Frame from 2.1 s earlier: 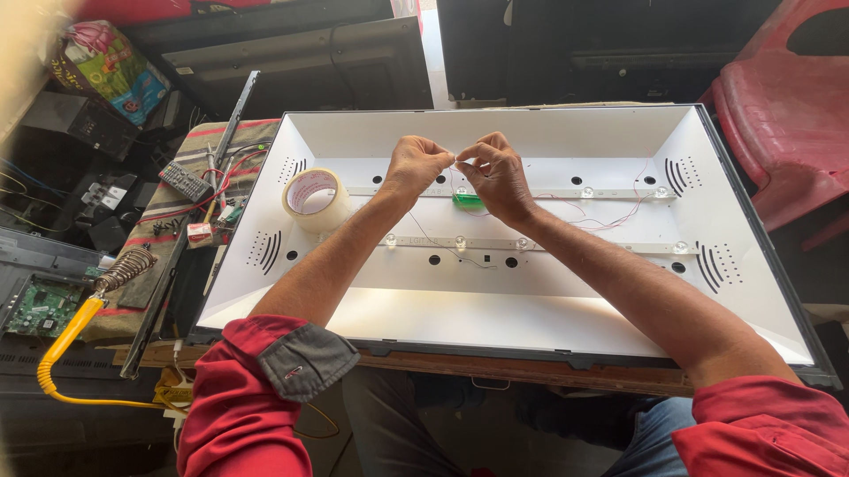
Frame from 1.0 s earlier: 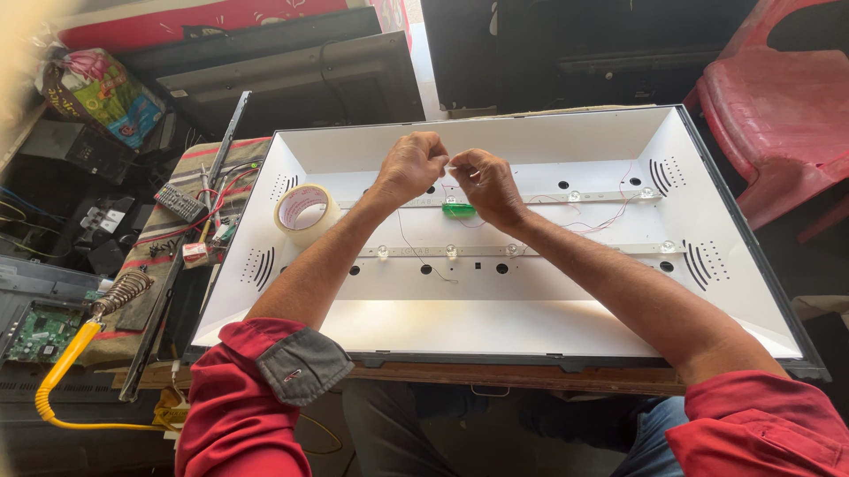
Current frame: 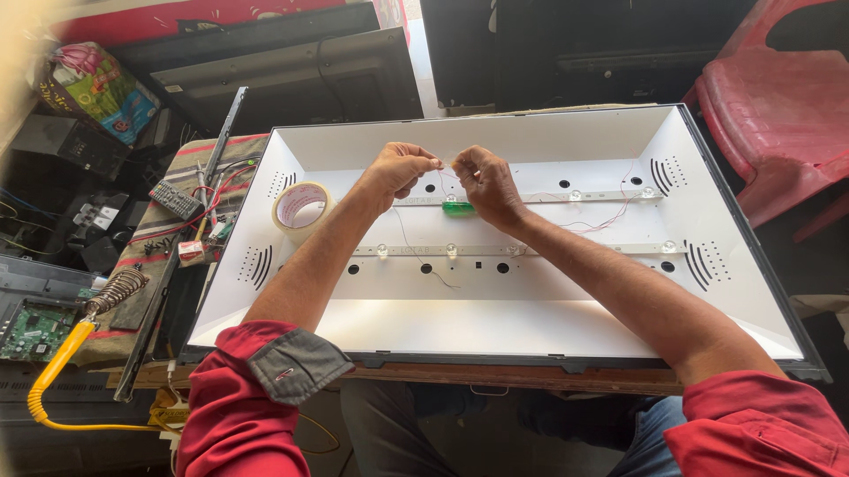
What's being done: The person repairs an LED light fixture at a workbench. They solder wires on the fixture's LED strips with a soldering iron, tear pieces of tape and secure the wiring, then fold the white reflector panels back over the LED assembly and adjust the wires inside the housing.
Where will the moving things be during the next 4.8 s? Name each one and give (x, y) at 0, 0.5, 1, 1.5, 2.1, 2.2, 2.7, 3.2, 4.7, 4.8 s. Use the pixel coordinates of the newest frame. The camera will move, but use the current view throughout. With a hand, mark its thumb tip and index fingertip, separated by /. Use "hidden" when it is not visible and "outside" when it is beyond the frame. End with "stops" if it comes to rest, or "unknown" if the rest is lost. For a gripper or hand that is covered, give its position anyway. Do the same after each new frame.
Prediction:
thin spliced LED lead wires: (402, 223) (402, 221) (408, 221) (397, 227) (392, 224) (391, 225) (392, 225) (387, 234) (426, 224) (427, 224)

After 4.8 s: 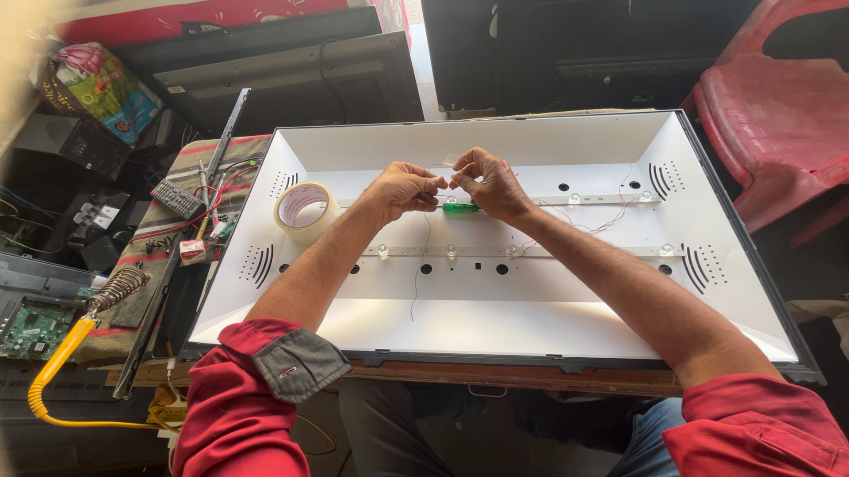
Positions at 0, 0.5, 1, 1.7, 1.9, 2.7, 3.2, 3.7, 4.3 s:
thin spliced LED lead wires: (427, 225) (437, 225) (445, 230) (424, 220) stops
small piece of clear tape: (451, 160) (450, 162) (450, 167) (449, 173) (446, 174) (444, 178) (445, 174) (450, 170) (452, 170)
left hand: (443, 178)/(444, 183) (449, 187)/(445, 192) (453, 187)/(447, 195) (454, 175)/(450, 180) (446, 168)/(443, 176) (447, 171)/(446, 176) (448, 171)/(448, 175) (452, 166)/(451, 172) (457, 164)/(453, 168)
right hand: (456, 177)/(457, 171) (456, 177)/(456, 171) (456, 182)/(460, 173) (455, 172)/(457, 177) (453, 176)/(453, 180) (450, 180)/(449, 181) (449, 177)/(449, 179) (456, 170)/(460, 153) (456, 169)/(451, 167)

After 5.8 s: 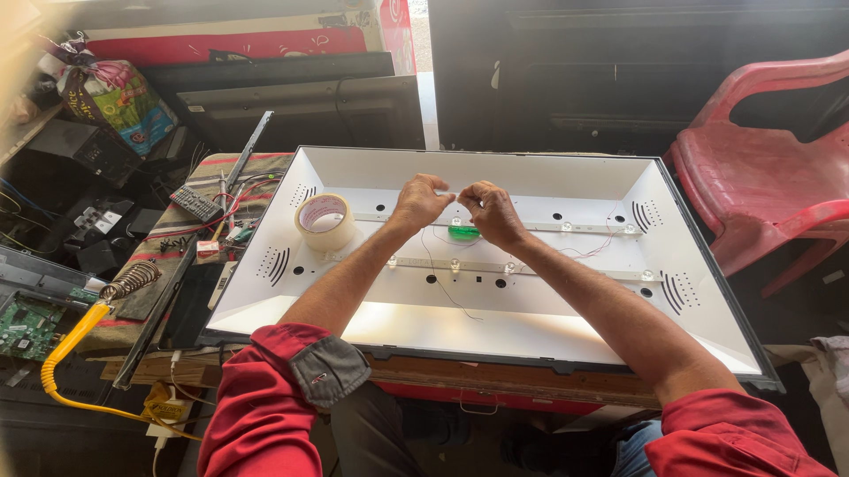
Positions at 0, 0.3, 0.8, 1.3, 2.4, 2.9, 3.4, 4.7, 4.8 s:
roll of clear tape: (325, 221) (325, 221) (325, 221) (325, 221) (325, 221) (326, 221) (268, 218) (216, 230) (216, 230)
green-handled screwdriver: (464, 232) (464, 232) (464, 232) (464, 232) (464, 232) (472, 197) (290, 170) hidden hidden
left hand: (457, 196)/(450, 192) (460, 197)/(459, 199) (457, 196)/(457, 203) (462, 198)/(457, 207) (431, 184)/(431, 180) (348, 221)/(326, 193) (276, 240)/(263, 229) (319, 209)/(320, 199) (390, 234)/(400, 224)
right hand: (458, 197)/(457, 198) (462, 194)/(459, 196) (459, 201)/(452, 191) (462, 196)/(458, 196) (479, 215)/(485, 216) (477, 204)/(485, 197) (301, 176)/(294, 167) (576, 243)/(567, 235) (577, 259)/(565, 243)

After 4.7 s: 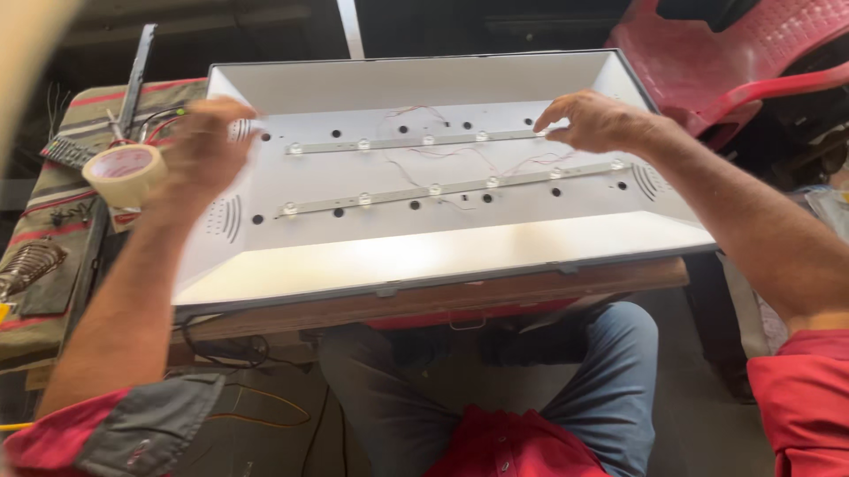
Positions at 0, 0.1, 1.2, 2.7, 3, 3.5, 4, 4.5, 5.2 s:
thin red wire length: (531, 162) (531, 162) (565, 142) (602, 166) (565, 182) (555, 184) (558, 153) (155, 52) hidden
left hand: (260, 135)/(259, 122) (353, 153)/(362, 141) (401, 164)/(403, 162) (350, 187)/(349, 172) (309, 202)/(309, 188) (314, 213)/(314, 201) (302, 221)/(305, 205) (313, 264)/(305, 245) (314, 277)/(311, 257)
right hand: (546, 139)/(535, 133) (548, 156)/(534, 141) (599, 132)/(597, 127) (611, 182)/(614, 177) (599, 185)/(595, 179) (581, 183)/(588, 183) (560, 147)/(566, 146) (210, 41)/(229, 53) (156, 192)/(162, 199)

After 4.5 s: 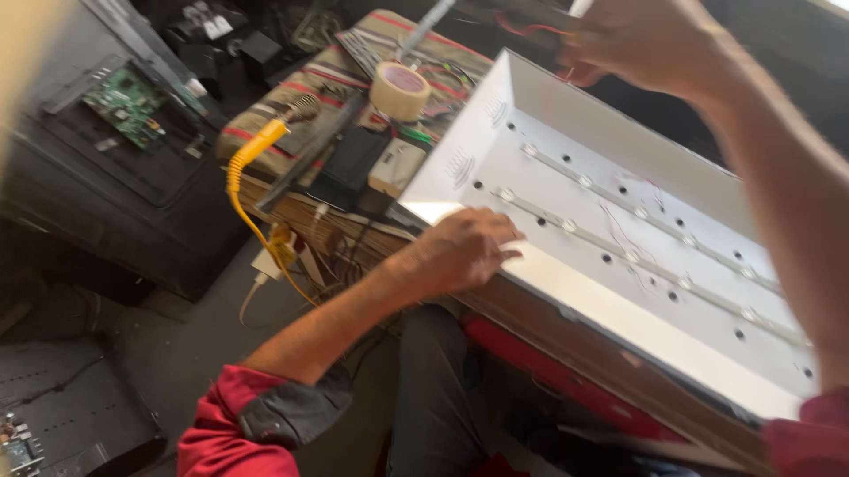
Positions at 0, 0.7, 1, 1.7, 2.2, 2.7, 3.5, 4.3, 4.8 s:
thin spliced LED lead wires: (617, 223) (617, 223) (617, 223) (617, 223) (617, 223) (634, 251) (624, 263) (785, 196) (829, 205)
left hand: (517, 259)/(519, 240) (509, 270)/(513, 251) (510, 269)/(518, 251) (629, 271)/(648, 256) (627, 280)/(641, 269) (629, 250)/(638, 255) (620, 256)/(627, 253) (789, 197)/(784, 198) (834, 206)/(817, 202)
right hand: (578, 47)/(578, 62) (411, 122)/(408, 128) (511, 104)/(516, 102) (631, 305)/(651, 262) (657, 284)/(650, 279) (635, 293)/(630, 289) (636, 291)/(638, 298) (806, 212)/(800, 202) (842, 215)/(844, 209)

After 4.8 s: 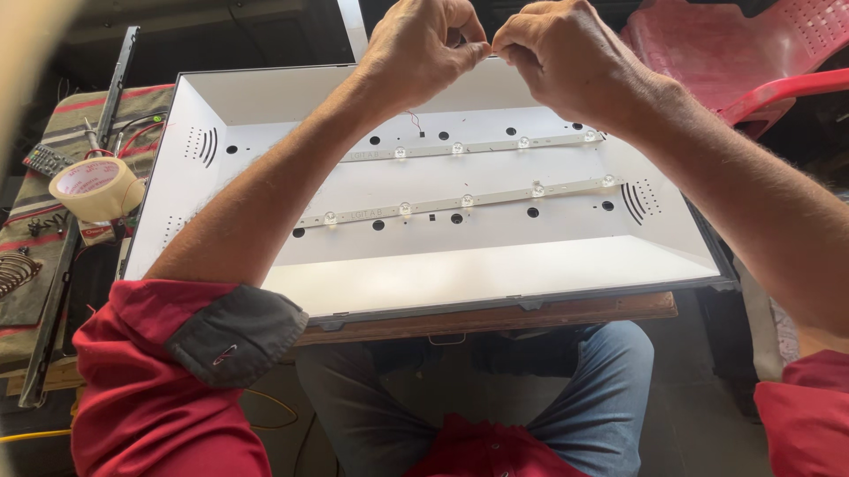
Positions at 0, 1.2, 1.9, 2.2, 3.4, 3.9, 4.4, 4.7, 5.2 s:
thin spliced LED lead wires: (488, 53) (411, 124) (352, 124) (353, 125) (360, 126) stops
left hand: (489, 53)/(478, 57) (410, 104)/(406, 108) (424, 134)/(421, 141) (424, 134)/(422, 141) (433, 140)/(431, 145) (433, 138)/(431, 144) (435, 131)/(428, 143) (442, 133)/(432, 145) (443, 128)/(437, 135)
right hand: (500, 57)/(498, 50) (494, 90)/(493, 98) (539, 80)/(540, 60) (502, 90)/(502, 74) (482, 69)/(465, 61) (475, 59)/(467, 71) (466, 65)/(469, 60) (469, 75)/(475, 74) (461, 108)/(470, 114)

